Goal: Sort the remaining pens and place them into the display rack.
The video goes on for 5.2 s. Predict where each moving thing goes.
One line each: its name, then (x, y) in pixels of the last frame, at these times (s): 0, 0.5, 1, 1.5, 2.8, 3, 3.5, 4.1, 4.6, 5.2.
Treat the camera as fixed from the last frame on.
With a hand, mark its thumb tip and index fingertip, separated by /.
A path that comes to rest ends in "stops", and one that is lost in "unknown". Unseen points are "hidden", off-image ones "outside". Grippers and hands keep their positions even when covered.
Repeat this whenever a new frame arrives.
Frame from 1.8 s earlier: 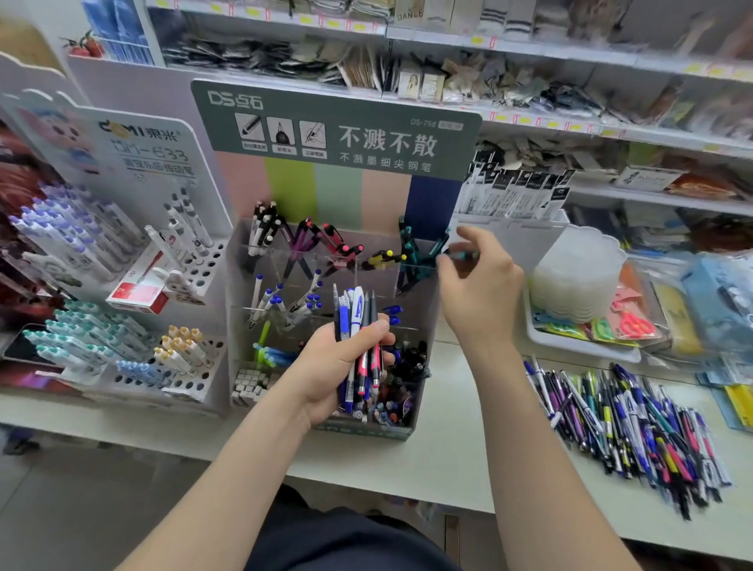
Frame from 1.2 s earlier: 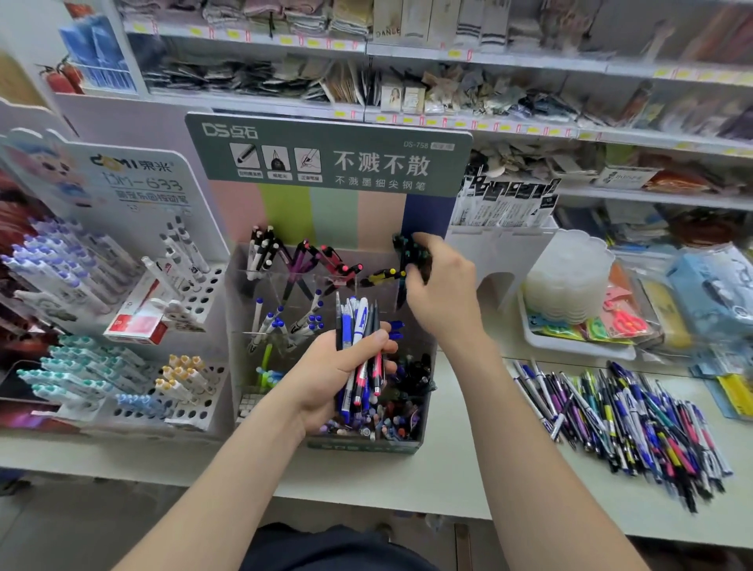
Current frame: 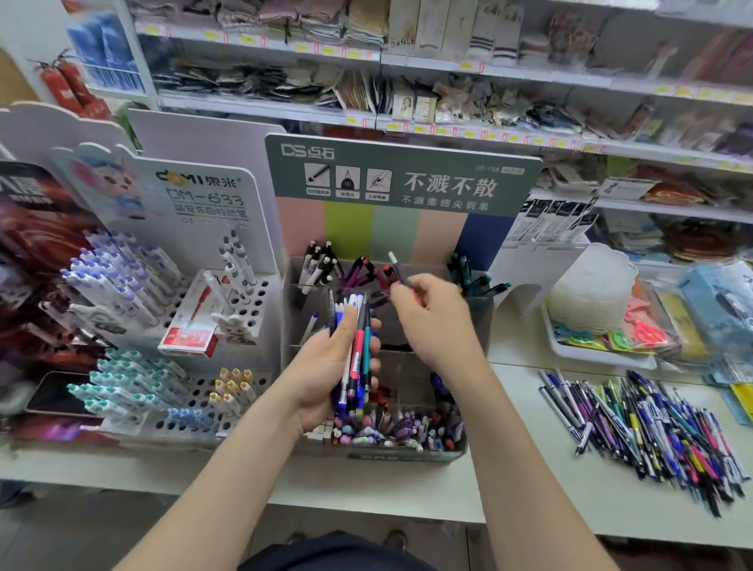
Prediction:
bunch of mostly blue and white pens: (353, 351) (350, 350) (355, 323) (352, 305) (367, 359) (379, 360) (407, 359) (395, 364) (366, 356) (344, 373)
black pen with pink grip: (358, 345) (379, 326) hidden hidden hidden hidden hidden hidden hidden hidden
teal pen: (367, 347) (354, 374) (368, 325) (364, 309) (414, 319) (486, 277) (506, 263) (485, 283) stops
white pens with blue caps: hidden hidden hidden hidden hidden (398, 358) (422, 352) (413, 363) (382, 325) (366, 373)
left hand: (356, 304)/(383, 329) (368, 313)/(376, 339) (365, 284)/(376, 302) (357, 265)/(372, 279) (395, 350)/(403, 343) (404, 355)/(412, 340) (429, 350)/(435, 327) (418, 364)/(424, 329) (388, 348)/(394, 325) (371, 370)/(378, 353)
right hand: (402, 287)/(394, 288) (379, 331)/(374, 343) (418, 267)/(420, 272) (387, 263)/(390, 247) (410, 305)/(405, 319) (495, 284)/(478, 279) (507, 261)/(500, 244) (421, 321)/(410, 331) (405, 350)/(405, 331) (377, 332)/(365, 333)

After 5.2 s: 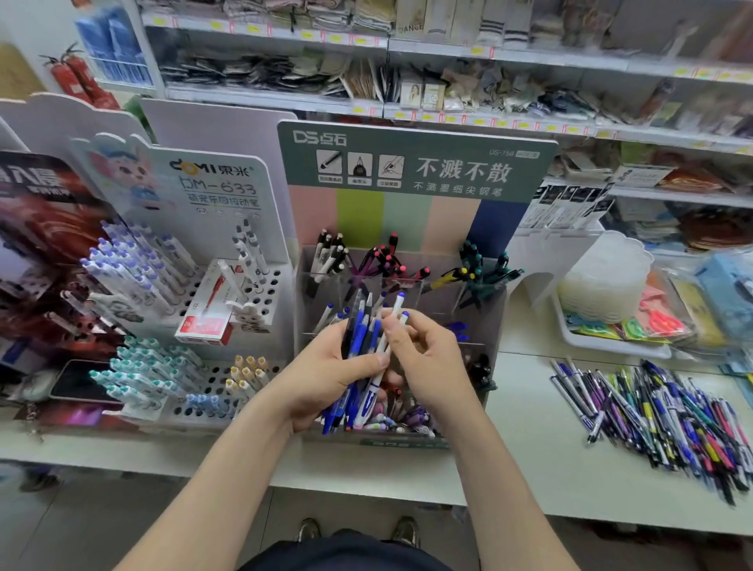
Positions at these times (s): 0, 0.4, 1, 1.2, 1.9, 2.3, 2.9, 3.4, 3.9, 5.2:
bunch of mostly blue and white pens: (358, 359) (294, 347) (278, 350) (283, 350) (310, 319) (319, 319) (333, 314) (338, 320) (328, 330) (354, 329)
white pens with blue caps: (379, 359) (389, 295) hidden hidden hidden hidden hidden hidden (369, 328) (369, 328)
translucent blue pens: hidden hidden hidden hidden hidden hidden (359, 319) (385, 321) (459, 314) (452, 332)
pen with blue grip: hidden hidden hidden hidden hidden hidden (370, 305) (384, 304) (356, 329) (382, 338)
slim black pen: hidden hidden hidden hidden hidden hidden hidden (339, 347) (361, 363) (353, 331)
left hand: (385, 356)/(391, 340) (315, 326)/(319, 316) (298, 326)/(305, 319) (300, 309)/(319, 321) (308, 298)/(320, 287) (318, 293)/(324, 289) (300, 285)/(307, 282) (340, 298)/(328, 293) (316, 318)/(306, 308) (322, 286)/(350, 295)
right hand: (390, 318)/(378, 320) (412, 275)/(394, 285) (331, 319)/(316, 293) (331, 308)/(323, 305) (340, 335)/(341, 323) (332, 342)/(338, 320) (369, 315)/(373, 303) (395, 311)/(390, 308) (491, 312)/(485, 303) (404, 335)/(405, 337)

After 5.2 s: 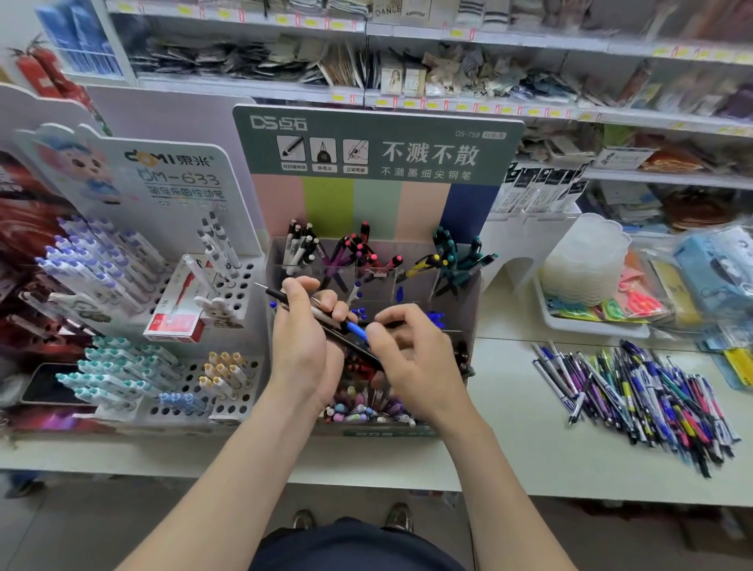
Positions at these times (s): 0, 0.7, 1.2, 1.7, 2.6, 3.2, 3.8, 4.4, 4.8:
bunch of mostly blue and white pens: (324, 320) (276, 291) (352, 317) (385, 320) hidden hidden hidden hidden hidden
pen with blue grip: (353, 328) (381, 304) (468, 317) hidden hidden hidden hidden hidden hidden
black and white pen: hidden hidden (359, 302) (391, 314) (286, 245) (279, 242) stops
slim black pen: (324, 323) (273, 288) (344, 335) (378, 323) (261, 287) (281, 267) (414, 294) (384, 316) (388, 317)
left hand: (290, 278)/(318, 286) (296, 289)/(296, 267) (348, 321)/(370, 307) (374, 318)/(391, 315) (262, 303)/(259, 270) (293, 287)/(293, 275) (337, 337)/(349, 309) (349, 344)/(355, 333) (463, 400)/(475, 403)
right hand: (374, 325)/(376, 326) (386, 300)/(391, 306) (484, 314)/(481, 307) (414, 309)/(405, 315) (314, 250)/(290, 234) (308, 300)/(307, 293) (459, 313)/(452, 306) (411, 343)/(404, 318) (504, 385)/(486, 374)

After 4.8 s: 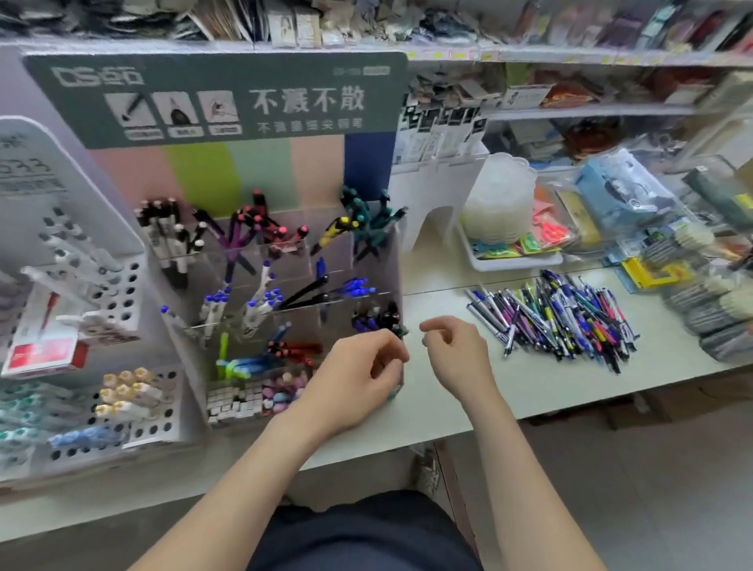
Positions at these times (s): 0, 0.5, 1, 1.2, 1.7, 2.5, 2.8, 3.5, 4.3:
bunch of black, white and purple pens: (498, 314) (498, 314) (494, 316) (493, 317) (494, 317) (483, 317) (481, 317) (455, 322) (490, 280)
left hand: (395, 362)/(406, 363) (499, 354)/(493, 346) (485, 336)/(473, 316) (472, 320)/(467, 310) (471, 312)/(468, 314) (466, 322)/(452, 312) (476, 315)/(462, 310) (449, 315)/(431, 306) (458, 291)/(460, 272)
right hand: (435, 337)/(417, 329) (517, 345)/(521, 352) (522, 338)/(526, 343) (504, 340)/(513, 339) (507, 329)/(510, 337) (477, 336)/(504, 309) (469, 343)/(501, 312) (475, 341)/(472, 343) (482, 289)/(489, 293)

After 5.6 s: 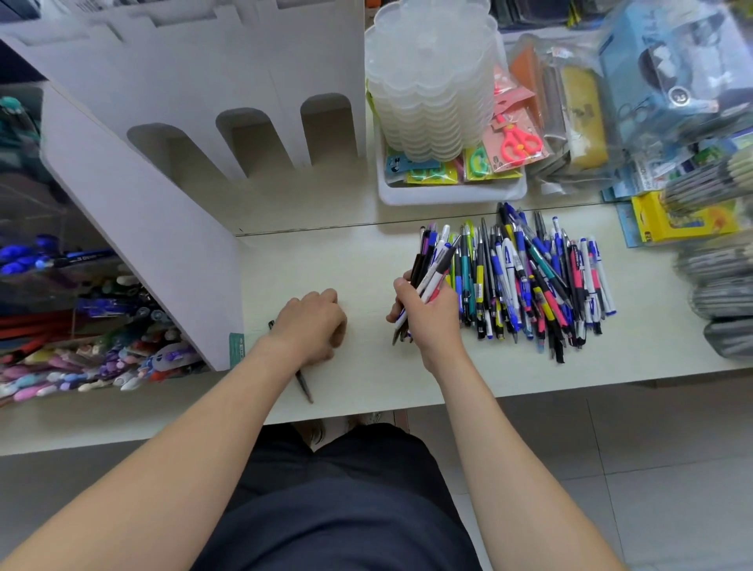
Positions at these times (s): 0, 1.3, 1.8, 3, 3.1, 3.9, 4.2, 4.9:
bunch of black, white and purple pens: (426, 280) (393, 277) (339, 254) (293, 272) (255, 281) outside outside outside
slim black pen: (299, 377) (370, 259) hidden hidden hidden hidden hidden hidden
left hand: (327, 341)/(338, 338) (353, 269)/(371, 282) (365, 239)/(370, 252) (276, 295)/(276, 258) (236, 306)/(242, 266) (36, 403)/outside (2, 430)/outside outside
right hand: (401, 283)/(403, 281) (370, 284)/(370, 289) (342, 294)/(374, 225) (273, 256)/(275, 234) (235, 261)/(225, 254) outside outside outside

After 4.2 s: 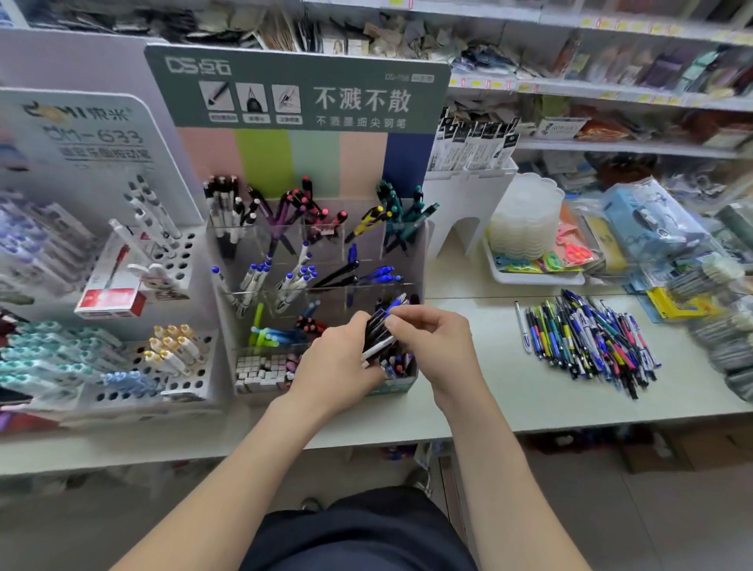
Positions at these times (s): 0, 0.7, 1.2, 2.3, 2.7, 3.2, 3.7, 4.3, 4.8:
bunch of black, white and purple pens: (379, 332) (364, 307) (360, 295) (384, 313) (372, 316) (346, 292) (348, 298) (366, 300) (316, 290)
pair of slim black pens: hidden hidden hidden hidden (404, 259) (398, 271) (416, 282) hidden hidden
left hand: (377, 366)/(373, 338) (378, 320)/(371, 315) (375, 303)/(371, 302) (394, 333)/(381, 303) (400, 328)/(381, 326) (364, 257)/(369, 279) (370, 289)/(375, 291) (393, 287)/(390, 295) (341, 271)/(338, 286)
right hand: (390, 323)/(390, 318) (428, 286)/(428, 272) (397, 319)/(384, 316) (398, 289)/(398, 279) (456, 251)/(458, 241) (422, 280)/(423, 267) (445, 254)/(445, 235) (396, 256)/(398, 241) (350, 325)/(344, 319)

